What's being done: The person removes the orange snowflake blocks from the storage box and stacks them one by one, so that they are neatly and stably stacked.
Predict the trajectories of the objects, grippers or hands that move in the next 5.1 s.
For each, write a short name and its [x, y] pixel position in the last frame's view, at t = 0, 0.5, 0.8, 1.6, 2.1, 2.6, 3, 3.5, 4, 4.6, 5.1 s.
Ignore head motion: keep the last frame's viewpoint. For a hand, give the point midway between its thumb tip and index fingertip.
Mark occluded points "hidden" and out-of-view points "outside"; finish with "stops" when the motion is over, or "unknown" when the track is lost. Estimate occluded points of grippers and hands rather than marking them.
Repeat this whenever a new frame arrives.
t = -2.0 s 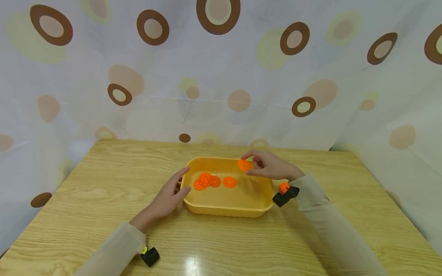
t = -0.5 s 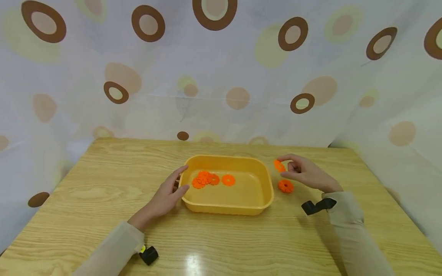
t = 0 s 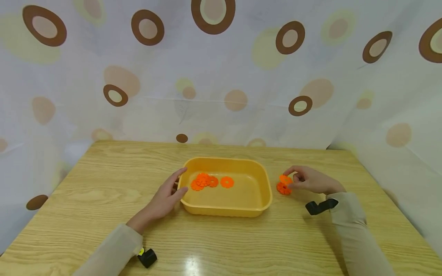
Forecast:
right hand: [288, 180] [287, 184] [287, 184] [281, 176] [272, 168] [264, 163] [256, 161] [243, 160] [237, 161] [231, 171] [232, 179]

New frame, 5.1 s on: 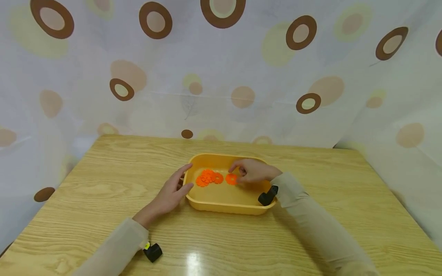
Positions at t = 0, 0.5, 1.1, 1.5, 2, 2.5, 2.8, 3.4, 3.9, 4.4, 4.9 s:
orange snowflake block: [232, 179] [232, 179] [233, 182] [234, 183] [233, 186] [234, 187] [234, 182] [233, 172] [235, 160] [242, 160] [256, 160]
right hand: [237, 176] [237, 178] [239, 180] [239, 182] [239, 182] [243, 181] [240, 176] [239, 167] [241, 157] [250, 156] [263, 157]

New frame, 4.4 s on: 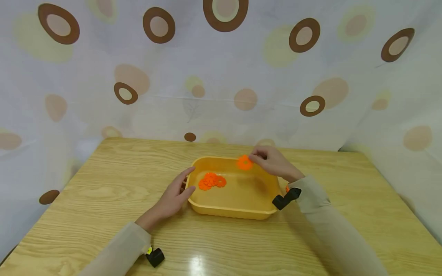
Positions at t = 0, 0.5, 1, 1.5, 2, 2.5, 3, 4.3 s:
orange snowflake block: [244, 163] [259, 163] [275, 166] [288, 169] [292, 180] [295, 188] stops
right hand: [253, 159] [266, 160] [281, 163] [294, 167] [297, 175] [300, 182] [300, 181] [284, 164]

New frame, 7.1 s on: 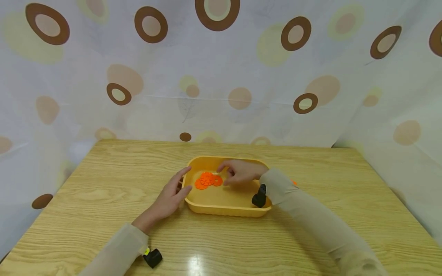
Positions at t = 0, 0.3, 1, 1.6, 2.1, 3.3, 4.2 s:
orange snowflake block: [217, 181] [217, 181] [217, 179] [219, 178] [224, 182] [239, 171] [267, 168]
right hand: [226, 177] [224, 179] [220, 180] [221, 178] [224, 176] [245, 166] [274, 165]

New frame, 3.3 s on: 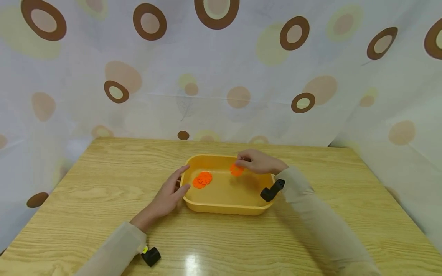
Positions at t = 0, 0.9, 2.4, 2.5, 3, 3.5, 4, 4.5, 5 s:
orange snowflake block: [237, 169] [265, 167] [289, 180] stops
right hand: [243, 165] [272, 163] [295, 176] [295, 176] [295, 176] [292, 166] [276, 160] [264, 152] [258, 152]

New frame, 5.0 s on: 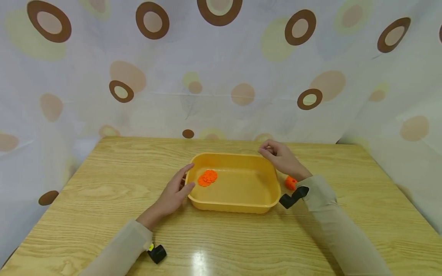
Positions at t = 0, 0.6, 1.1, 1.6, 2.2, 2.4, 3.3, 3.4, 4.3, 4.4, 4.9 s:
orange snowflake block: [210, 176] [210, 176] [210, 176] [210, 176] [210, 176] [210, 176] [214, 176] [215, 176] [217, 166] [219, 164] [231, 157]
right hand: [262, 151] [253, 150] [241, 152] [230, 162] [219, 172] [216, 174] [218, 176] [218, 176] [221, 166] [223, 164] [233, 158]

